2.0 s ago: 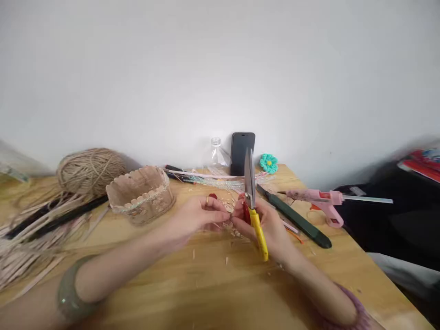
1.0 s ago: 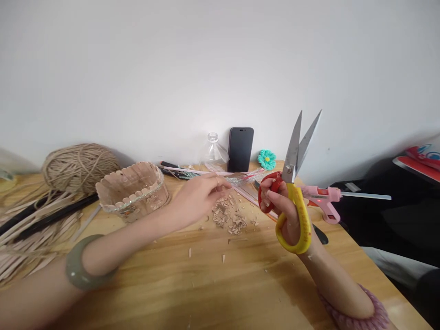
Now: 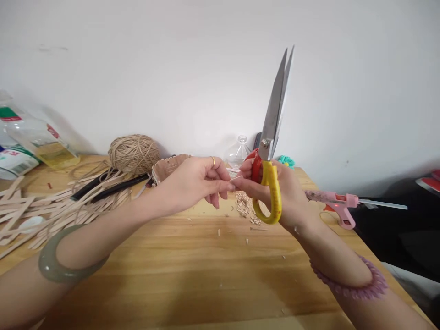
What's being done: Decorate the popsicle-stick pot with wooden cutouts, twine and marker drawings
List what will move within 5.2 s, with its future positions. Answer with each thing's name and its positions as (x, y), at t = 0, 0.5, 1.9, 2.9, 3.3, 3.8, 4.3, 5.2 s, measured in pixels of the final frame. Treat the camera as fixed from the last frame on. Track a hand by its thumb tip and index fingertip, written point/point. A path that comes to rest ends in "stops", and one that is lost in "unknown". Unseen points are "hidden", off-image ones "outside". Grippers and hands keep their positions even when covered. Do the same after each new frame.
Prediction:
red and yellow scissors: (266, 156) (268, 178) (263, 194) (259, 189) (259, 189) (257, 188) (257, 189) (254, 190)
short popsicle stick piece: (230, 182) (232, 199) (226, 200) (224, 204) stops
left hand: (234, 185)/(226, 186) (230, 211)/(234, 212) (217, 203)/(216, 205) unknown
right hand: (228, 182)/(242, 174) (238, 195)/(249, 191) (233, 200)/(244, 200) (231, 196)/(241, 195) (233, 197)/(241, 196) (231, 197)/(240, 197) stops

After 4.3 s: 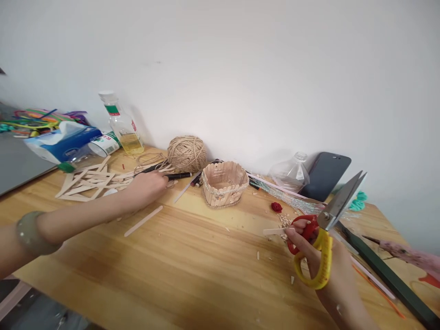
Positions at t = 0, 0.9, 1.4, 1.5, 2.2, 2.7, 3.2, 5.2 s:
red and yellow scissors: (323, 225) (319, 225) (320, 226) (319, 226) (230, 197) (308, 243) (304, 246) (311, 243)
short popsicle stick piece: (274, 232) (273, 231) (274, 233) (273, 233) (185, 227) stops
longer popsicle stick piece: hidden hidden (174, 191) (172, 191) (183, 167) (242, 228) (265, 227) (273, 209)
right hand: (284, 225)/(293, 226) (284, 224)/(292, 226) (284, 226)/(291, 226) (283, 226)/(291, 226) (210, 211)/(225, 211) (291, 256)/(284, 255) (293, 260)/(285, 255) (304, 253)/(284, 249)

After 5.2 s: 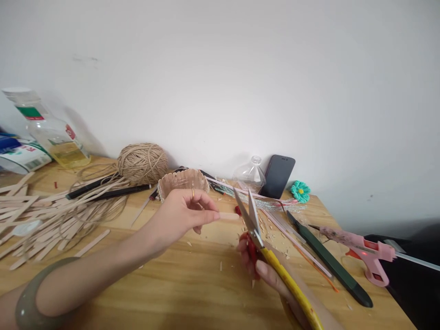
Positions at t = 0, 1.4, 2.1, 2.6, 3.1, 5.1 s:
red and yellow scissors: (260, 245) (256, 246) (247, 257) (246, 257) (249, 257) (272, 287)
longer popsicle stick piece: (224, 216) (223, 187) (224, 195) (223, 196) (230, 193) (221, 237)
left hand: (223, 214)/(215, 215) (229, 215)/(223, 214) (232, 223)/(230, 228) (231, 223)/(228, 229) (233, 228)/(228, 228) (240, 272)/(226, 267)
right hand: (251, 258)/(240, 254) (240, 260)/(236, 256) (228, 278)/(228, 260) (232, 278)/(227, 264) (235, 277)/(236, 272) (266, 297)/outside

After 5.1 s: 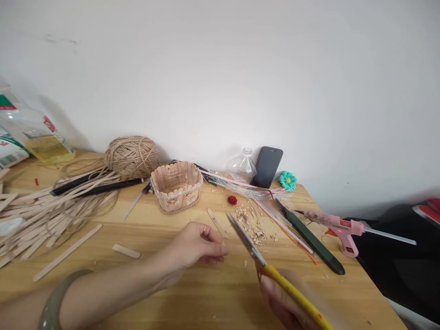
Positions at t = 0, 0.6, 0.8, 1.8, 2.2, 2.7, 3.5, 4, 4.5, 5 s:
red and yellow scissors: (262, 262) (253, 220) (259, 225) (232, 235) (231, 234) (232, 235) stops
tiny wooden cutout: (225, 247) (221, 226) (226, 232) (214, 203) (214, 204) (215, 206) (215, 207) (214, 205) (214, 203) (216, 210)
left hand: (234, 252)/(221, 249) (224, 228)/(218, 223) (226, 230)/(222, 230) (215, 202)/(210, 208) (214, 205)/(209, 212) (217, 204)/(213, 208) (218, 205)/(214, 210) (218, 205)/(212, 208) (217, 204)/(213, 206) (219, 208)/(213, 212)
right hand: (257, 270)/(269, 309) (220, 229)/(230, 226) (224, 229)/(238, 227) (219, 255)/(213, 240) (221, 255)/(213, 243) (220, 254)/(215, 246) (219, 261)/(214, 252) (232, 260)/(223, 253) (228, 255)/(222, 252) (229, 260)/(219, 250)

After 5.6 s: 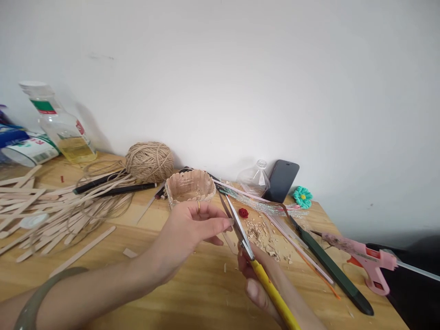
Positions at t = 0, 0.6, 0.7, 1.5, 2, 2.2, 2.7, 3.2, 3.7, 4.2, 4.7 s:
red and yellow scissors: (251, 257) (249, 256) (249, 256) (255, 248) (253, 249) (253, 251) (250, 256) stops
left hand: (233, 221)/(230, 224) (230, 215)/(229, 219) (232, 217)/(228, 220) (230, 213)/(229, 210) (231, 214)/(228, 215) (233, 214)/(227, 213) (234, 217)/(227, 218) (232, 220)/(227, 223) stops
right hand: (243, 282)/(237, 270) (234, 279)/(237, 272) (234, 276)/(237, 272) (249, 262)/(249, 281) (248, 263)/(251, 285) (245, 267)/(246, 279) (241, 280)/(231, 271) (244, 278)/(235, 273) (240, 279)/(234, 273) (239, 279)/(238, 275) (240, 278)/(242, 277)

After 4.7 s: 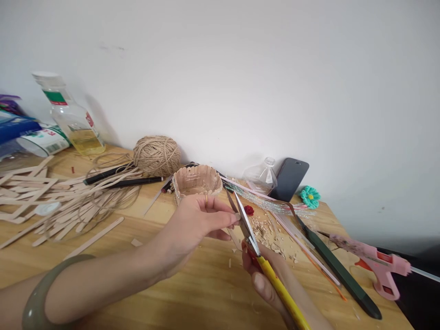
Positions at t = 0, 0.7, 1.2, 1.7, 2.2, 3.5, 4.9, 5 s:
left hand: (244, 214)/(236, 219) (242, 212)/(232, 214) (242, 214)/(240, 217) (242, 215)/(235, 220) (243, 213)/(237, 220) (242, 212)/(237, 217) (238, 214)/(236, 207) (239, 215)/(236, 207)

